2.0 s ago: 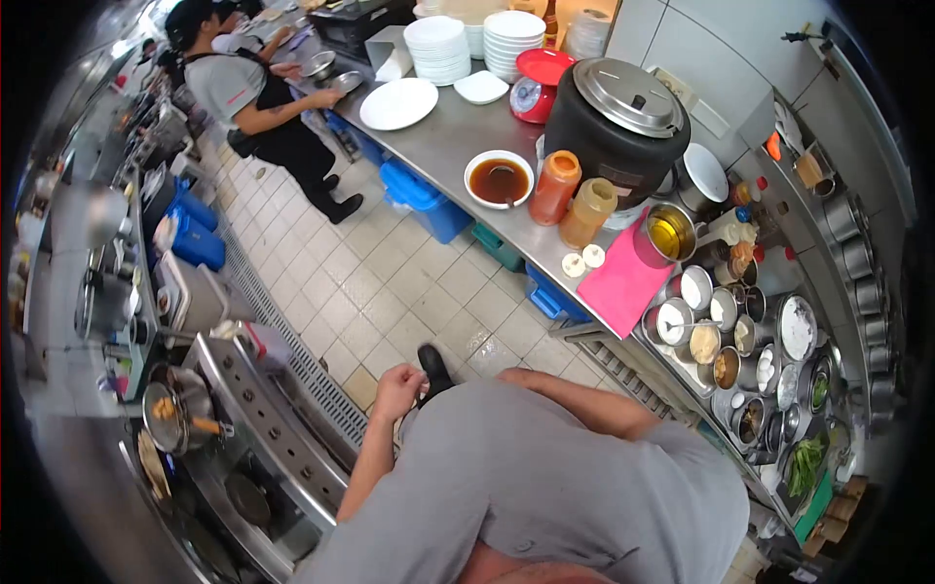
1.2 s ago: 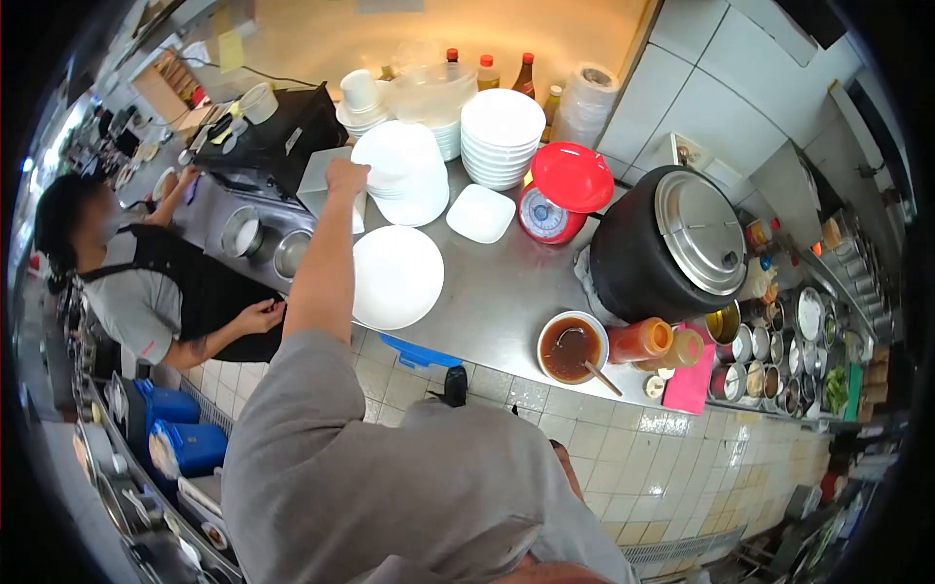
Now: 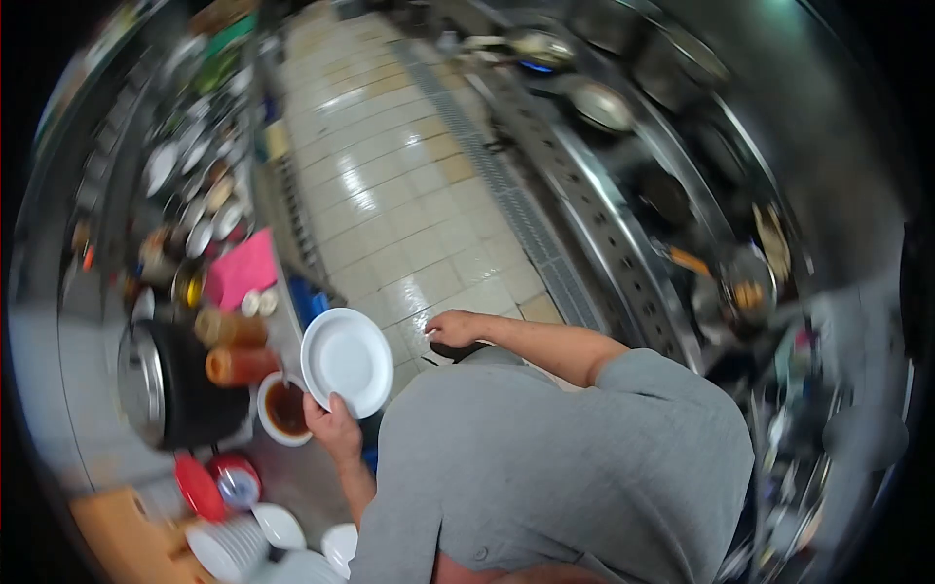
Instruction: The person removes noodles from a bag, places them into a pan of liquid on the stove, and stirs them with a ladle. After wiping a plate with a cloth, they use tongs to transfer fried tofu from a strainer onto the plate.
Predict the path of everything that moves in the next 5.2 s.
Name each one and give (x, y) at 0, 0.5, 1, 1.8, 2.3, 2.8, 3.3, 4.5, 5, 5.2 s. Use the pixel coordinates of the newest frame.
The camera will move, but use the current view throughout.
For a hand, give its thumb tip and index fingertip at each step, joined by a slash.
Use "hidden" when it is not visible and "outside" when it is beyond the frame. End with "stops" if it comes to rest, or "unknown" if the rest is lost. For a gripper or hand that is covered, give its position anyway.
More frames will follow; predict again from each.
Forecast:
round white plate: (346, 362) (455, 243) (731, 379) (789, 483) (792, 508) (804, 516) (803, 537) (797, 534) (767, 503) (742, 504)
left hand: (330, 393)/(326, 384) (442, 264)/(437, 243) (738, 378)/(737, 372) (798, 469)/(790, 478) (804, 502)/(798, 503) (812, 519)/(810, 514) (812, 529)/(810, 528) (803, 525)/(801, 524) (772, 514)/(773, 503) (749, 525)/(750, 508)
right hand: (435, 340)/(432, 332) (595, 407)/(595, 410) (647, 464)/(643, 466) (741, 525)/(735, 524) (806, 539)/(803, 546) (817, 545)/(821, 542) (805, 538)/(812, 532) (814, 532)/(817, 531) (813, 505)/(815, 501) (777, 491)/(781, 480)

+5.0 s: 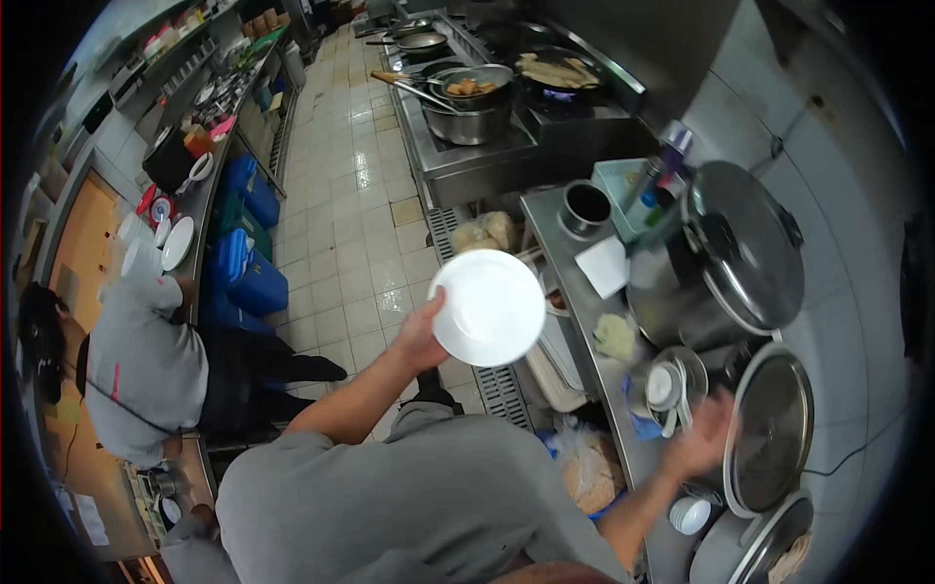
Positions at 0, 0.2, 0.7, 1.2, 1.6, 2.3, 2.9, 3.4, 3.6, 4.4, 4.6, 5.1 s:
round white plate: (486, 307) (370, 227) (299, 139) (288, 105) (341, 49) (395, 46) (417, 56) (412, 55) (405, 50) stops
metal tongs: hidden hidden hidden (429, 49) (462, 75) (455, 81) (421, 51) (447, 77) (451, 80) (464, 78) (461, 82) (455, 82)
fried tofu square: hidden hidden hidden hidden (467, 83) (467, 83) (426, 57) (428, 68) (419, 63) stops
left hand: (446, 287)/(481, 289) (333, 221)/(362, 217) (268, 143)/(286, 136) (267, 103)/(281, 101) (322, 44)/(335, 46) (383, 37)/(398, 45) (409, 46)/(422, 54) (400, 44)/(415, 51) (392, 40)/(407, 47) unknown
right hand: (708, 408)/(717, 398) (508, 279)/(521, 261) (410, 99)/(419, 93) (431, 44)/(436, 46) (452, 81)/(467, 80) (449, 81)/(460, 87) (416, 55)/(427, 53) (443, 76)/(445, 86) (447, 81)/(446, 92) (457, 80)/(460, 88) (454, 84)/(458, 93) (448, 83)/(452, 92)

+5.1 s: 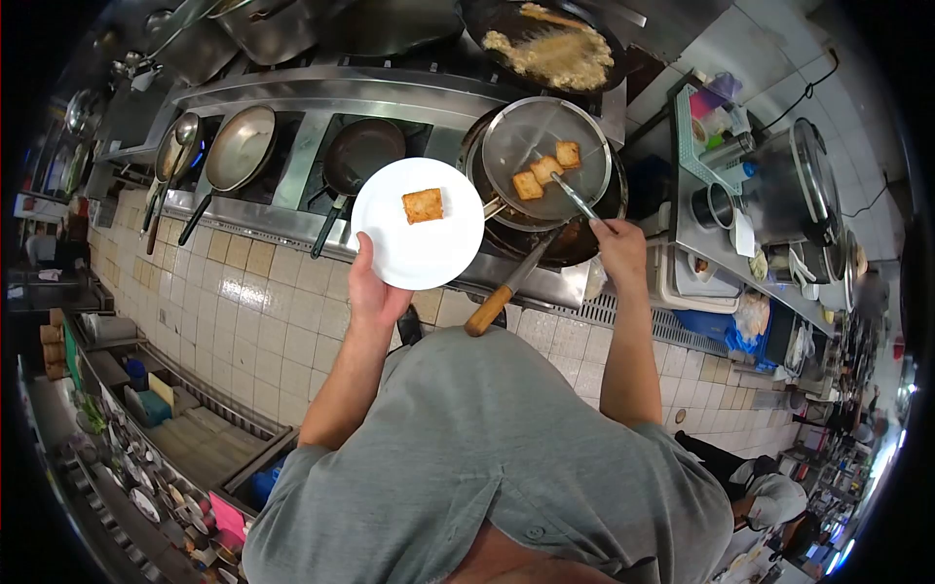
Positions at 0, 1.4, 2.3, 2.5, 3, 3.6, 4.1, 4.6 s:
round white plate: (418, 223) (450, 198) (436, 203) (462, 212) (448, 206) (432, 196) (450, 195) (419, 187)
metal tongs: (577, 200) (583, 195) (555, 211) (525, 198) (608, 189) (584, 191) (541, 227) (615, 258)
fried tofu square: (422, 206) (455, 178) (443, 184) (472, 193) (453, 187) (435, 176) (455, 176) (413, 163)
fried tofu square: (546, 171) (435, 212) (421, 217) (443, 221) (424, 221) (418, 213) (436, 211) (397, 205)
fried tofu square: (527, 185) (527, 185) (521, 167) (469, 153) (421, 173) (399, 181) (419, 180) (378, 172)
fried tofu square: (568, 153) (568, 153) (568, 153) (568, 153) (568, 153) (564, 153) (477, 199) (433, 188)
left hand: (357, 228)/(393, 207) (389, 201)/(427, 180) (378, 204)/(416, 184) (399, 200)/(440, 184) (388, 203)/(427, 183) (373, 200)/(407, 176) (391, 197)/(425, 175) (356, 196)/(387, 169)
right hand: (595, 219)/(600, 224) (596, 224)/(609, 219) (572, 234)/(575, 222) (541, 227)/(547, 205) (613, 215)/(625, 203) (586, 209)/(600, 202) (575, 259)/(581, 225) (632, 273)/(638, 265)

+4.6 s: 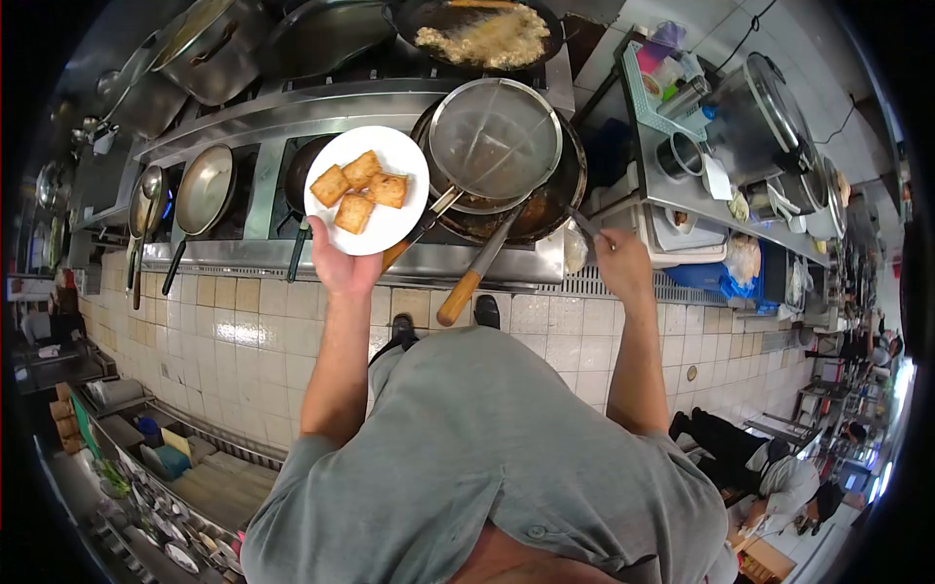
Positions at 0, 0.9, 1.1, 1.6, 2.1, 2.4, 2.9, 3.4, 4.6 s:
round white plate: (367, 190) (205, 304) (185, 323) (201, 329) (215, 323) (214, 329) (214, 336) (215, 325) (219, 322)
mesh strainer with wooden handle: (495, 139) (483, 12) outside (517, 24) (487, 26) (506, 19) (530, 7) (519, 11) outside
fried tofu square: (362, 169) (198, 291) (178, 311) (191, 322) (203, 313) (202, 319) (202, 326) (205, 313) (210, 311)
fried tofu square: (354, 213) (205, 326) (186, 344) (206, 354) (218, 350) (217, 354) (217, 361) (217, 349) (221, 346)
fried tofu square: (330, 185) (189, 312) (172, 333) (187, 350) (197, 344) (196, 348) (197, 355) (196, 340) (202, 337)
fried tofu square: (387, 190) (221, 298) (199, 317) (212, 323) (227, 316) (226, 322) (226, 328) (227, 317) (234, 314)
right hand: (600, 234)/(606, 225) (407, 188)/(401, 213) (502, 90)/(512, 99) (483, 95)/(485, 104) (513, 93)/(505, 97) (544, 88)/(541, 89) (553, 86)/(560, 94) (556, 128)/(562, 134) (492, 97)/(505, 97)

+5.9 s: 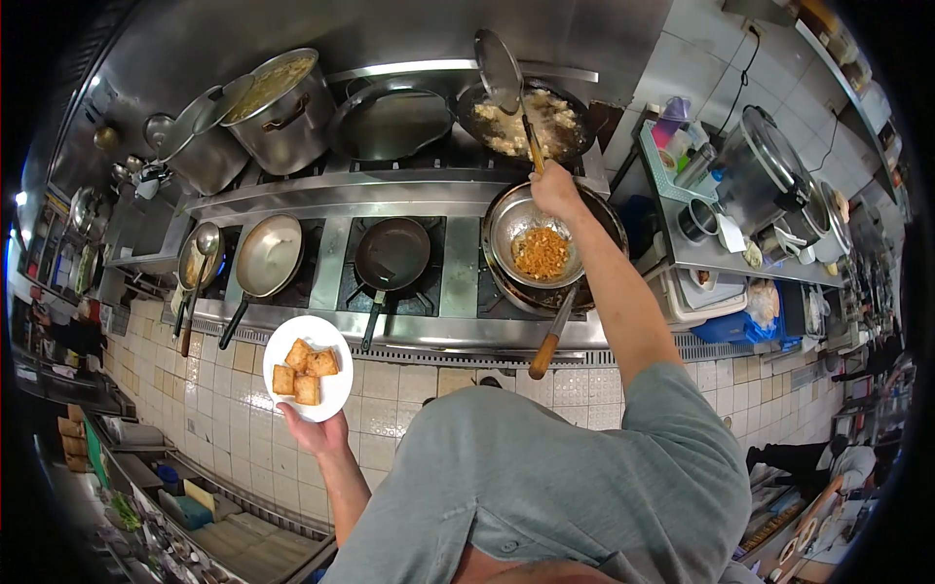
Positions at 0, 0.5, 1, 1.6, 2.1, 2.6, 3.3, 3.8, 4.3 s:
mesh strainer with wooden handle: (498, 72) (505, 98) (509, 69) (515, 60) (580, 106) (529, 103) (533, 98) (524, 94) (509, 112)
right hand: (533, 167)/(543, 169) (546, 179)/(549, 193) (547, 166)/(556, 172) (548, 145)/(550, 151) (607, 199)/(611, 208) (623, 204)/(624, 196) (597, 197)/(600, 198) (587, 199)/(584, 199) (598, 225)/(602, 223)

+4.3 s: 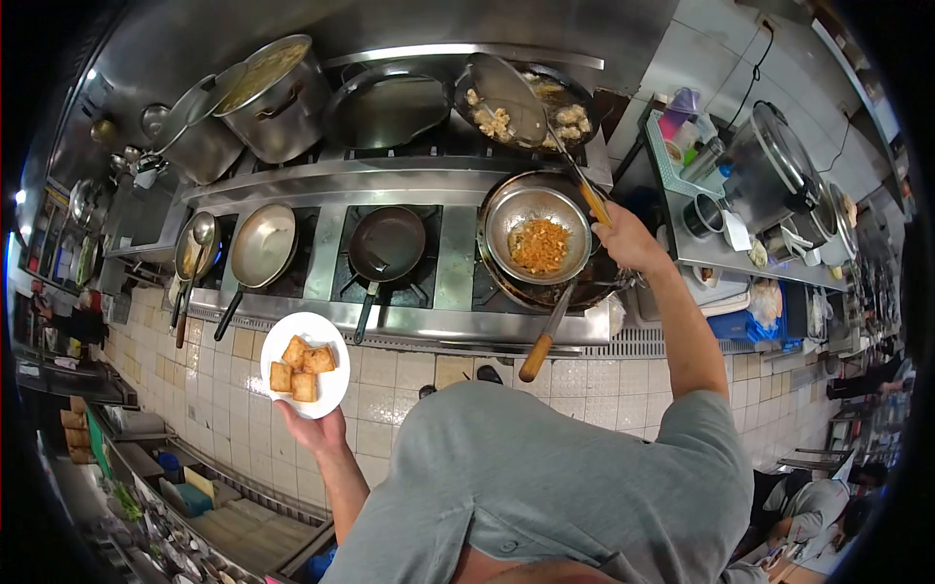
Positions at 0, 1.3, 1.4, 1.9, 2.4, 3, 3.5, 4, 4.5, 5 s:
round white plate: hidden hidden hidden (307, 365) (307, 367) (318, 367) (328, 367) (334, 421) (449, 547) outside
mesh strainer with wooden handle: (505, 101) (513, 104) (524, 89) (573, 54) (571, 77) (586, 57) (589, 89) (580, 95) (571, 229) (569, 292)
fried tofu square: hidden hidden hidden (299, 351) (298, 355) (310, 354) (321, 354) (322, 409) (435, 545) outside
fried tofu square: hidden hidden hidden (306, 385) (306, 389) (316, 389) (325, 390) (339, 441) (465, 555) outside
fried tofu square: hidden hidden hidden (283, 376) (283, 380) (292, 377) (300, 375) (309, 436) (440, 570) outside
fried tofu square: hidden hidden hidden (320, 359) (320, 361) (332, 363) (342, 364) (350, 412) (459, 528) outside
right hand: (597, 222)/(602, 221) (578, 206)/(582, 206) (585, 202)/(589, 197) (612, 174)/(616, 173) (609, 172)/(608, 180) (618, 164)/(625, 164) (609, 192)/(610, 201) (599, 194)/(600, 204) (620, 330)/(625, 335) (594, 341)/(600, 343)

